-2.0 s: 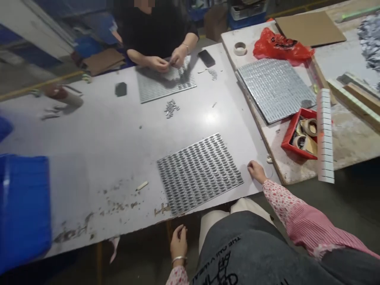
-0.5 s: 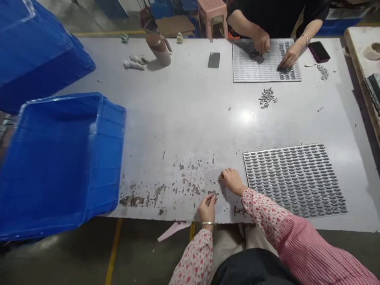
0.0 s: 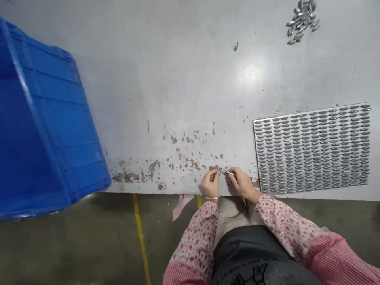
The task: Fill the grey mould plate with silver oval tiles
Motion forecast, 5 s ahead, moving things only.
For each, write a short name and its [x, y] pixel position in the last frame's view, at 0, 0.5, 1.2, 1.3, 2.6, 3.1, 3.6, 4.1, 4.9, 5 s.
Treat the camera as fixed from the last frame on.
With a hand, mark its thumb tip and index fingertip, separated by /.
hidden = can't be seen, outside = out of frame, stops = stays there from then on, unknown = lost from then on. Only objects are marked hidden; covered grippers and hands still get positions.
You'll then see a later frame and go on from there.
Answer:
small white-handled knife: [229, 173] [225, 173] [225, 172] [225, 172] [225, 170] [226, 170] [227, 168] [236, 154] [288, 88] [290, 87]
silver oval tile: [220, 170] [220, 175] [221, 173] [221, 173] [223, 173] [223, 172] [224, 171] [226, 122] [227, 47] [234, 32]
silver oval tile: [236, 47] [236, 47] [236, 47] [236, 47] [236, 47] [236, 47] [236, 47] [236, 47] [236, 47] [220, 33]
right hand: [231, 175]/[229, 173] [226, 179]/[226, 178] [228, 180]/[224, 178] [228, 180]/[224, 177] [230, 177]/[226, 174] [230, 178]/[226, 175] [231, 175]/[228, 172] [235, 153]/[233, 154] [274, 98]/[269, 102] [274, 98]/[269, 102]

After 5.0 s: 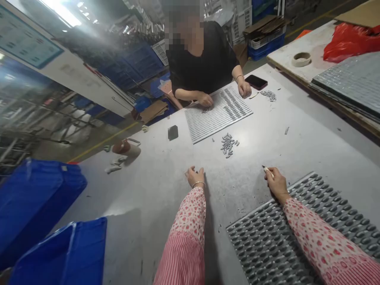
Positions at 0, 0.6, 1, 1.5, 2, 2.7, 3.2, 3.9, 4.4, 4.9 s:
small white-handled knife: [268, 171] [268, 170] [249, 214] [221, 282] stops
silver oval tile: [194, 169] [198, 224] [201, 277] [207, 278] stops

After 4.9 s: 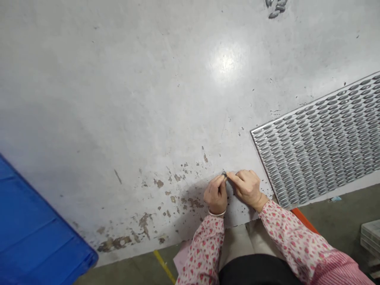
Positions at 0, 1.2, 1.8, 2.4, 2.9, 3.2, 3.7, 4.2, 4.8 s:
small white-handled knife: [230, 178] [230, 177] [230, 178] [231, 178] [230, 178] [230, 177] [231, 177] [231, 177] [234, 158]
silver oval tile: [224, 174] [224, 173] [225, 173] [225, 174] [225, 174] [225, 174] [225, 174] [225, 174] [222, 186]
left hand: [224, 181]/[224, 178] [225, 181]/[226, 178] [224, 180]/[224, 177] [224, 181]/[224, 178] [223, 181]/[224, 178] [224, 181]/[225, 178] [224, 181]/[224, 178] [224, 181]/[224, 178] [220, 191]/[218, 186]
right hand: [233, 180]/[227, 174] [235, 178]/[227, 173] [234, 178]/[227, 173] [234, 178]/[227, 173] [235, 179]/[227, 175] [235, 178]/[228, 173] [235, 178]/[228, 173] [234, 178]/[228, 173] [230, 182]/[224, 181]

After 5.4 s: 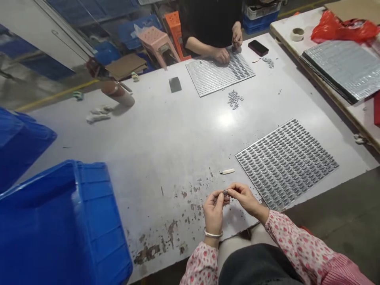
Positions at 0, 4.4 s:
silver oval tile: [225, 192] [339, 124]
right hand: [228, 191]/[228, 194] [342, 120]/[330, 127]

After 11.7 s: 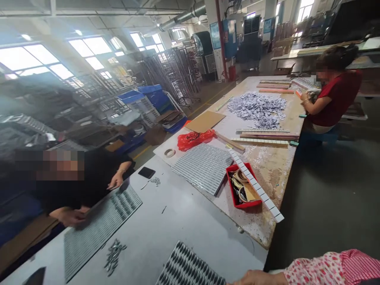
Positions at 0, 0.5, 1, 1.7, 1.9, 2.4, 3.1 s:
silver oval tile: hidden [240, 246] [245, 239] [241, 281] [240, 282] outside outside

